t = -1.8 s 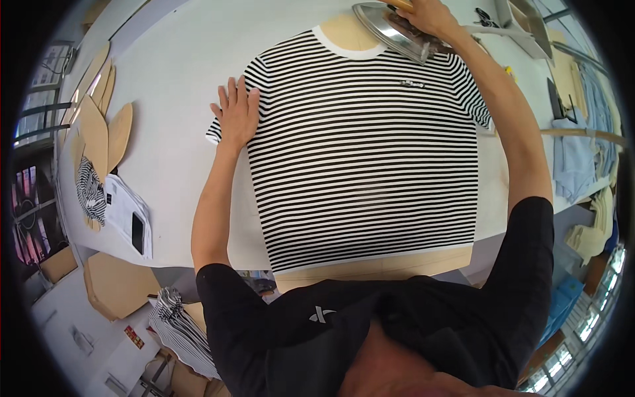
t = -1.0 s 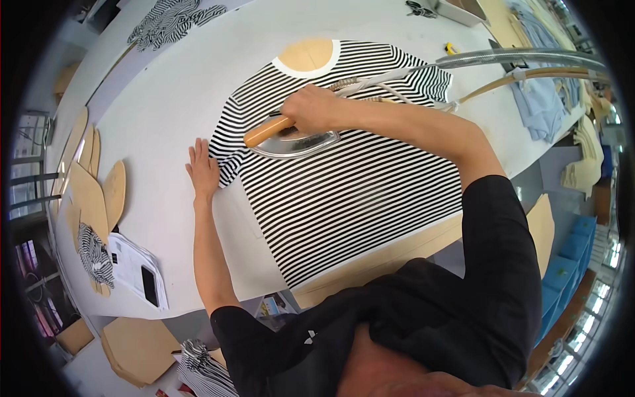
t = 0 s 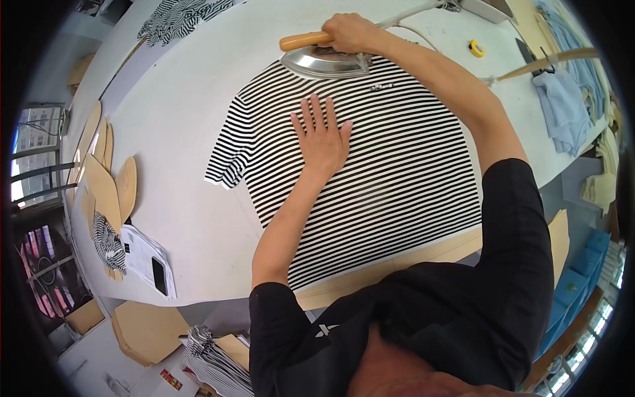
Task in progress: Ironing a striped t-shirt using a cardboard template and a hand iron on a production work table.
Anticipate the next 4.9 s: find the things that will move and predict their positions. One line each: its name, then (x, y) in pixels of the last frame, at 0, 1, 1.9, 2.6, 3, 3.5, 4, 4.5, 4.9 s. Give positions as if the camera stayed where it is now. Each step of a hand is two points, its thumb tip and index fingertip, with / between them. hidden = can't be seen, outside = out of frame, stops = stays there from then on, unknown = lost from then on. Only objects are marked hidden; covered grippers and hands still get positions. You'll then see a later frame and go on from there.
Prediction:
steam iron with wooden handle: (325, 58) (355, 49) (295, 115) (433, 123) (422, 129) (306, 195) (457, 143) (287, 241) (468, 151)
left hand: (349, 122)/(331, 102) (379, 121)/(369, 93) (221, 170)/(219, 168) (408, 231)/(420, 206) (433, 260)/(446, 236) (431, 262)/(438, 236) (427, 273)/(440, 249) (417, 272)/(433, 248) (416, 268)/(437, 250)
right hand: (319, 46)/(328, 40) (353, 39)/(362, 36) (292, 99)/(299, 89) (433, 117)/(452, 118) (434, 121)/(448, 118) (316, 183)/(322, 177) (466, 134)/(478, 138) (290, 234)/(292, 230) (471, 147)/(482, 145)

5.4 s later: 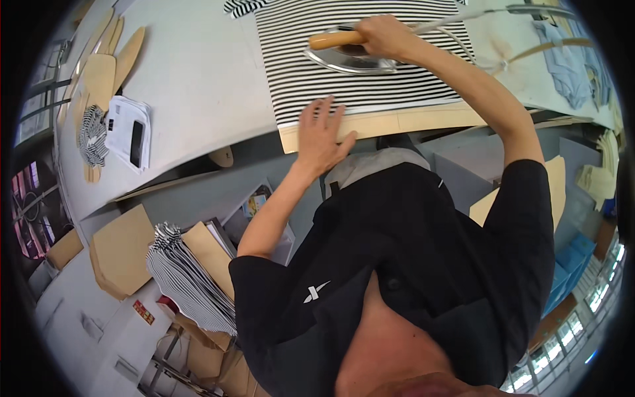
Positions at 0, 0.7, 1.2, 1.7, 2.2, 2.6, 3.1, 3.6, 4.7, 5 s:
steam iron with wooden handle: (350, 55) (405, 55) (462, 47) (443, 74) (391, 74) (341, 63) (312, 90) (390, 74) (427, 87) (389, 86)
black and white striped t-shirt: (357, 30) (357, 30) (367, 48) (363, 45) (346, 41) (347, 36) (364, 52) stops
left hand: (357, 134)/(350, 109) (415, 134)/(415, 110) (467, 122)/(480, 110) (444, 147)/(448, 118) (289, 112)/(282, 108) (286, 129)/(282, 125) (373, 137)/(364, 121) (415, 140)/(412, 124) (419, 143)/(417, 123) (376, 132)/(366, 113)
right hand: (358, 41)/(368, 37) (406, 46)/(414, 41) (461, 37)/(462, 31) (447, 67)/(453, 63) (391, 69)/(403, 60) (344, 52)/(351, 45) (310, 88)/(320, 73) (389, 65)/(396, 57) (432, 79)/(443, 75) (387, 79)/(401, 69)

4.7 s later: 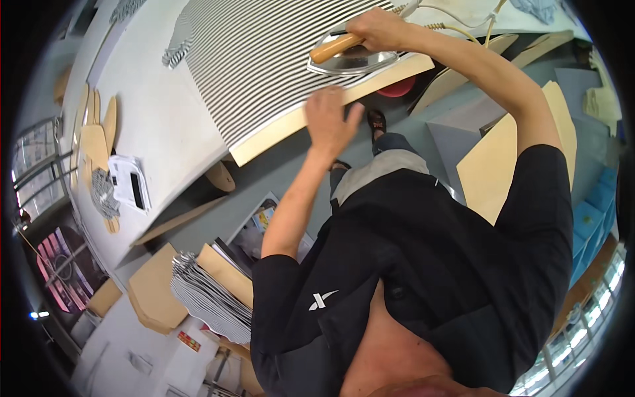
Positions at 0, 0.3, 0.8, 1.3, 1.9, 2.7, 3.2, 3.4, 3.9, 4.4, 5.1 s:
steam iron with wooden handle: (352, 55) (305, 73) (243, 112) (337, 81) (411, 6) (341, 54) (300, 87) (337, 21) outside outside outside
black and white striped t-shirt: (273, 50) (273, 50) (273, 50) (273, 50) (273, 50) (273, 50) (273, 50) (273, 50) (273, 50) (273, 50) (277, 37)
left hand: (365, 113)/(352, 94) (315, 118)/(296, 104) (273, 145)/(257, 137) (250, 169)/(253, 168) (438, 76)/(428, 49) (356, 125)/(340, 96) (261, 155)/(258, 146) (228, 171)/(226, 164) (201, 117)/(200, 113) outside outside
right hand: (354, 44)/(365, 36) (304, 65)/(315, 49) (245, 98)/(249, 84) (365, 62)/(354, 61) (415, 3)/outside (348, 39)/(353, 30) (310, 81)/(315, 72) (343, 21)/(357, 15) outside outside outside

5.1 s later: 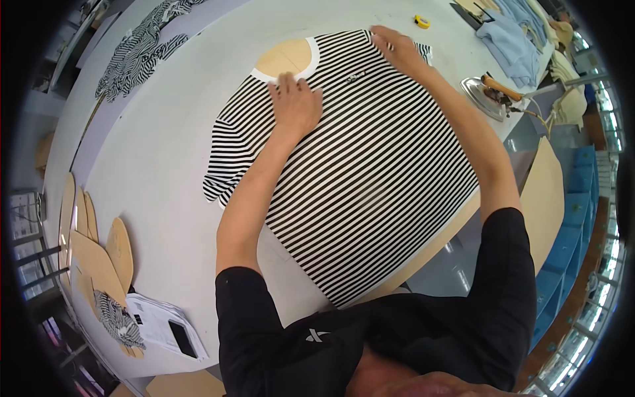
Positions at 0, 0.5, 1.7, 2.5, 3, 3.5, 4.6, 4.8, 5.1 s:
steam iron with wooden handle: (489, 96) (490, 102) (284, 84) (487, 103) (492, 98) stops
black and white striped t-shirt: (347, 164) (352, 166) (352, 166) (352, 166) (352, 166) (343, 161) (360, 179) (355, 183) (360, 186)
torso-shaped cardboard template: (352, 171) (352, 171) (352, 171) (352, 171) (352, 171) (349, 165) (404, 220) (427, 244) (455, 276)
left hand: (326, 89)/(305, 76) (338, 86)/(315, 71) (200, 209)/(189, 193) (238, 65)/(233, 64) (286, 28)/(274, 41) (327, 30)/(320, 21) (368, 57)/(361, 51) (344, 38)/(361, 48) (373, 100)/(366, 87)
right hand: (378, 40)/(374, 29) (501, 92)/(508, 89) (278, 70)/(288, 59) (495, 92)/(508, 87) (469, 243)/(450, 239) (463, 229)/(449, 231) (495, 270)/(485, 270) (500, 282)/(488, 282) (522, 318)/(512, 318)

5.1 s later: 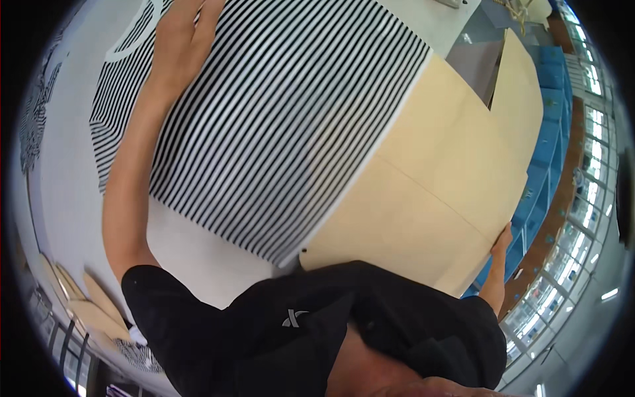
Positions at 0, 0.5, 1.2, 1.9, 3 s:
black and white striped t-shirt: (268, 114) (214, 98) (214, 98) (238, 81) (248, 80)
torso-shaped cardboard template: (422, 184) (439, 159) (78, 279) (47, 254) (47, 254)
left hand: (217, 12)/(213, 2) (333, 237)/(338, 228) (116, 316)/(112, 309) outside outside
right hand: (514, 222)/(502, 221) (522, 191)/(513, 189) outside outside outside

